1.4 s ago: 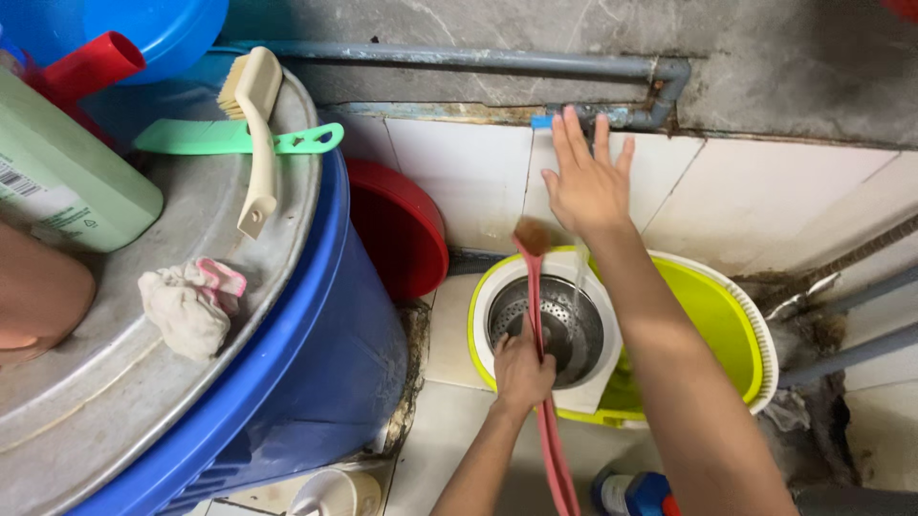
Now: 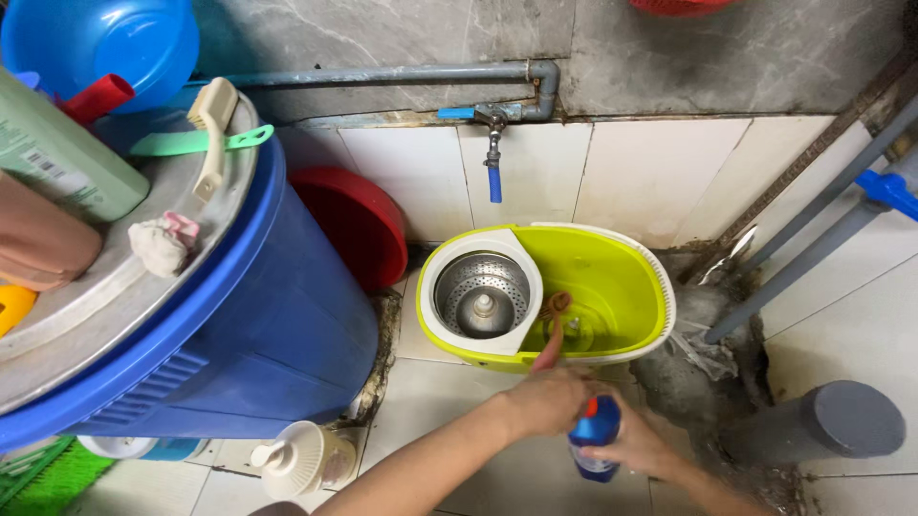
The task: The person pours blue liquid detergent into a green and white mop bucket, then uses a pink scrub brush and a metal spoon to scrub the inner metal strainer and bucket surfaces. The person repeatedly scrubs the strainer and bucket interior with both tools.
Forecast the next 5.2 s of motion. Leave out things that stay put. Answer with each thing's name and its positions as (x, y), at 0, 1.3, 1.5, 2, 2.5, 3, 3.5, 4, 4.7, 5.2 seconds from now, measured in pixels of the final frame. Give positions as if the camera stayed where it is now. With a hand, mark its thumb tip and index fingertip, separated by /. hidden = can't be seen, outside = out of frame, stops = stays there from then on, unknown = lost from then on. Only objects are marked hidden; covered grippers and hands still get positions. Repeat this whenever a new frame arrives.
blue detergent bottle: (595, 437) (577, 366) (564, 366) (580, 373) (581, 359) (578, 311) (597, 312) (622, 304) (587, 268) (627, 273)
orange bottle cap: (588, 406) (501, 299) (493, 289) (504, 284) (491, 275) (568, 316) (470, 282) (375, 278) (390, 279) (404, 277)
left hand: (577, 413)/(609, 390) (505, 318)/(509, 302) (499, 284)/(487, 306) (506, 289)/(507, 290) (470, 263)/(493, 274) (554, 307)/(577, 300) (462, 272)/(472, 282) (361, 265)/(379, 277) (377, 268)/(392, 274) (392, 266)/(407, 275)
right hand: (580, 454)/(583, 394) (528, 353)/(506, 325) (518, 348)/(499, 321) (531, 348)/(516, 325) (542, 326)/(528, 299) (546, 261)/(555, 242) (565, 321)/(571, 266) (580, 322)/(582, 270) (555, 289)/(536, 262) (580, 281)/(573, 268)

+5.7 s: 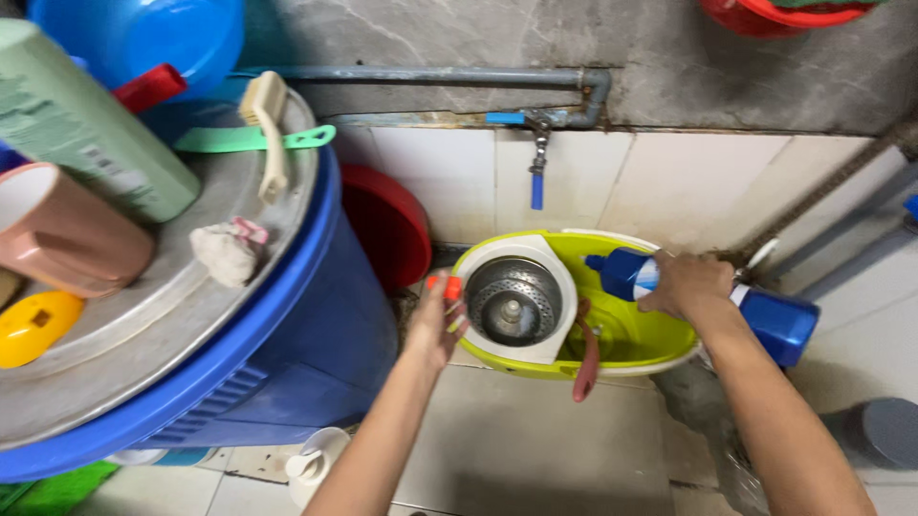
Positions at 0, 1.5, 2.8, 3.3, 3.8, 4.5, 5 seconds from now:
blue detergent bottle: (706, 301) (821, 366) (764, 434) (798, 403) (812, 392) (702, 355) (619, 336)
orange bottle cap: (445, 287) (520, 391) (495, 455) (508, 448) (513, 435) (511, 386) (458, 315)
green and white mop bucket: (577, 304) (577, 304) (574, 375) (574, 361) (575, 348) (560, 308) (565, 321)
left hand: (442, 275)/(455, 284) (514, 347)/(525, 370) (495, 410)/(493, 409) (506, 404)/(502, 404) (510, 383)/(505, 385) (510, 340)/(509, 353) (455, 280)/(457, 287)
right hand: (643, 310)/(659, 260) (738, 356)/(765, 324) (709, 459)/(717, 426) (718, 406)/(729, 381) (730, 409)/(744, 365) (685, 345)/(681, 310) (593, 289)/(588, 307)

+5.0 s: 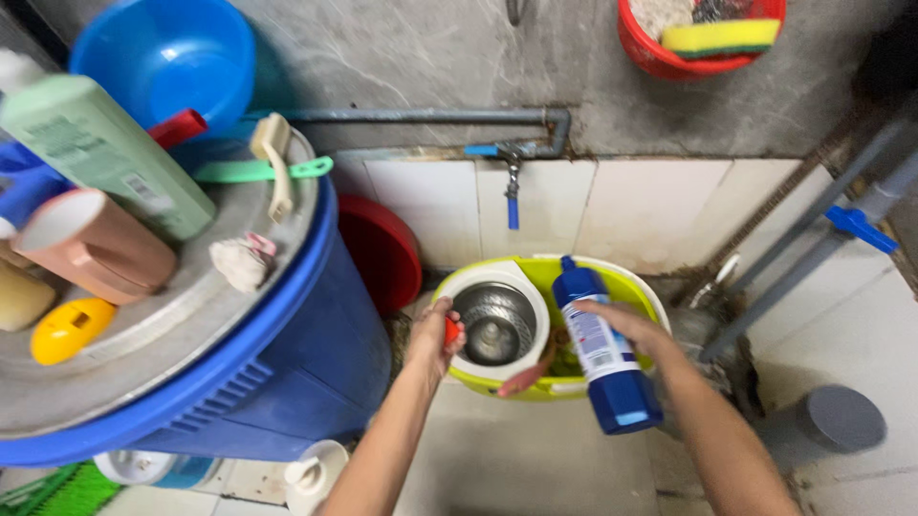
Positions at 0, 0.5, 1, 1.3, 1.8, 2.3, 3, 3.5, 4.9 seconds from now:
blue detergent bottle: (602, 348) (485, 303) (625, 306) (678, 321) (608, 307) (648, 287) (727, 339) (730, 317) (660, 513)
orange bottle cap: (450, 333) (461, 320) (477, 328) (487, 330) (493, 336) (484, 337) (505, 324) (508, 326) (631, 394)
left hand: (447, 300)/(449, 307) (452, 309)/(448, 300) (468, 314)/(468, 300) (480, 314)/(481, 301) (485, 322)/(489, 307) (474, 323)/(477, 313) (498, 307)/(503, 304) (502, 308)/(508, 306) (630, 391)/(628, 383)
right hand: (575, 304)/(574, 322) (468, 262)/(470, 275) (609, 267)/(614, 273) (685, 270)/(668, 284) (595, 256)/(587, 270) (674, 245)/(664, 259) (809, 312)/(764, 312) (814, 282)/(761, 274) (636, 502)/(686, 478)

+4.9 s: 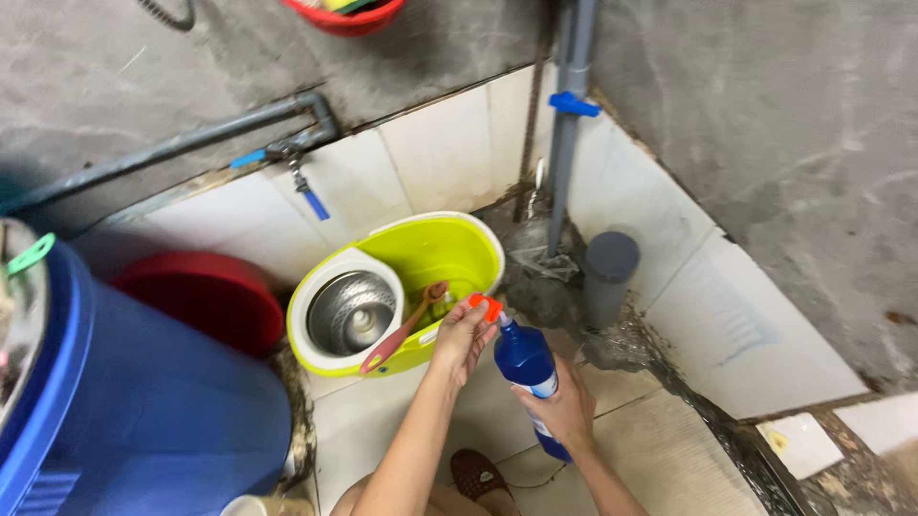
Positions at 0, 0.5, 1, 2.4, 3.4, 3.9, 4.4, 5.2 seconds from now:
pink long-handled scrub brush: (403, 331) (403, 331) (403, 331) (403, 331) (450, 296) (522, 285) (426, 282) (406, 284)
blue detergent bottle: (536, 387) (544, 392) (570, 407) (693, 421) hidden hidden hidden hidden
orange bottle cap: (486, 307) (496, 336) (539, 352) (726, 408) hidden hidden hidden hidden
green and white mop bucket: (396, 294) (396, 294) (396, 294) (396, 294) (413, 282) stops
left hand: (483, 305)/(482, 300) (516, 341)/(490, 338) (544, 355)/(551, 325) (553, 373)/(553, 353) (318, 322)/(307, 311) (311, 336)/(307, 324) (353, 346)/(348, 348) (347, 344)/(336, 340)
right hand: (516, 389)/(546, 350) (526, 407)/(550, 361) (549, 417)/(572, 368) (671, 407)/(724, 396) (458, 304)/(452, 291) (557, 301)/(555, 301) (463, 298)/(459, 279) (442, 305)/(442, 294)

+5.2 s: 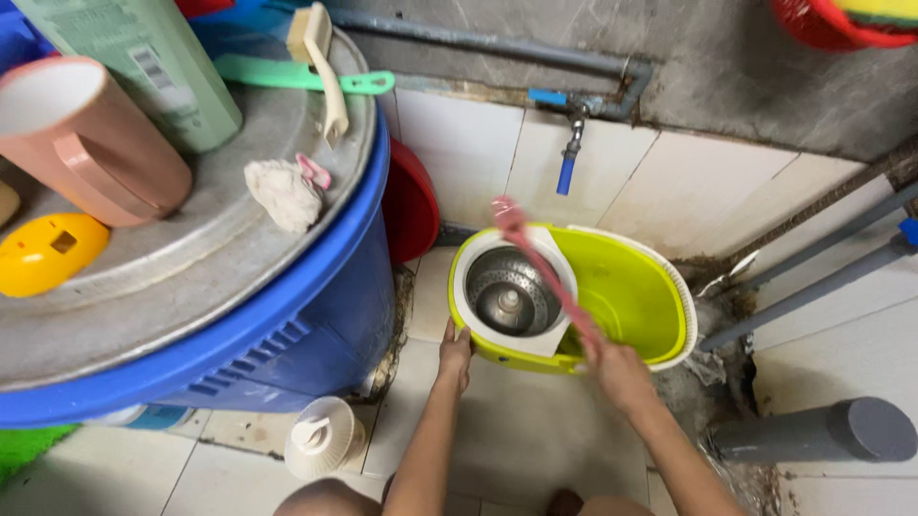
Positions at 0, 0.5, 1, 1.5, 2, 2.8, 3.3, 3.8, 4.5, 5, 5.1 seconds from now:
pink long-handled scrub brush: (574, 308) (536, 337) (560, 318) (554, 343) (579, 318) (577, 290) (543, 303) (539, 319) (597, 356) (622, 363) (653, 357)
left hand: (468, 318)/(454, 305) (469, 315)/(456, 300) (467, 314)/(454, 299) (470, 316)/(460, 307) (470, 311)/(467, 306) (476, 318)/(457, 307) (473, 317)/(454, 304) (473, 314)/(457, 301) (467, 329)/(476, 319) stops
right hand: (586, 345)/(587, 333) (557, 379)/(551, 343) (579, 359)/(573, 322) (567, 352)/(553, 327) (570, 326)/(556, 308) (579, 299)/(578, 288) (543, 304)/(542, 292) (539, 319)/(537, 304) (588, 356)/(585, 347) (613, 363)/(610, 361) (611, 351)/(607, 348)

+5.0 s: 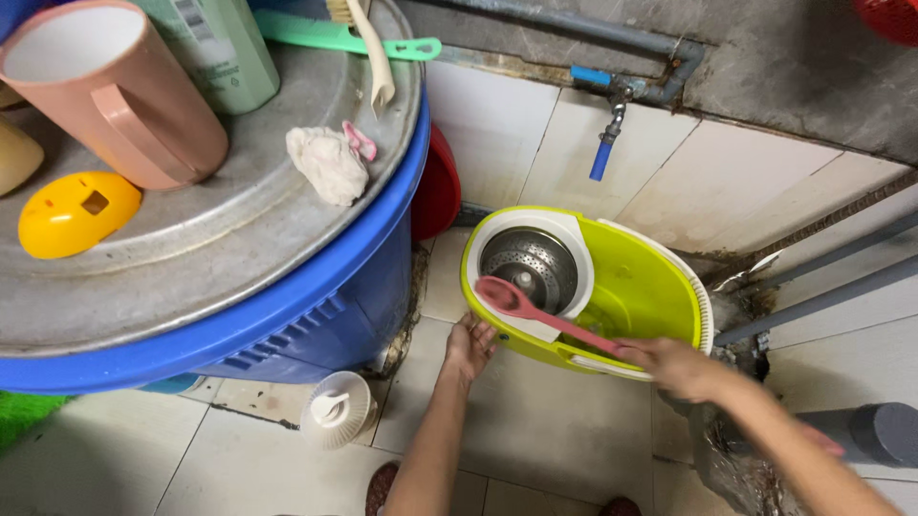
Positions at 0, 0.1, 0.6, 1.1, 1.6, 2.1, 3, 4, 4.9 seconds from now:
pink long-handled scrub brush: (638, 355) (672, 351) (620, 356) (629, 386) (616, 374) (620, 395) (647, 325) (607, 308) (620, 315)
left hand: (471, 305)/(484, 303) (467, 307)/(484, 303) (458, 305)/(478, 301) (425, 307)/(433, 296) (436, 309)/(440, 296) (445, 311)/(446, 301) (500, 328)/(471, 319) (508, 308)/(517, 294) (504, 326)/(514, 304)
right hand: (628, 355)/(623, 352) (628, 343)/(622, 339) (626, 362)/(614, 342) (644, 414)/(636, 390) (636, 409)/(624, 385) (641, 428)/(627, 399) (609, 315)/(611, 315) (591, 309)/(578, 298) (611, 326)/(595, 310)

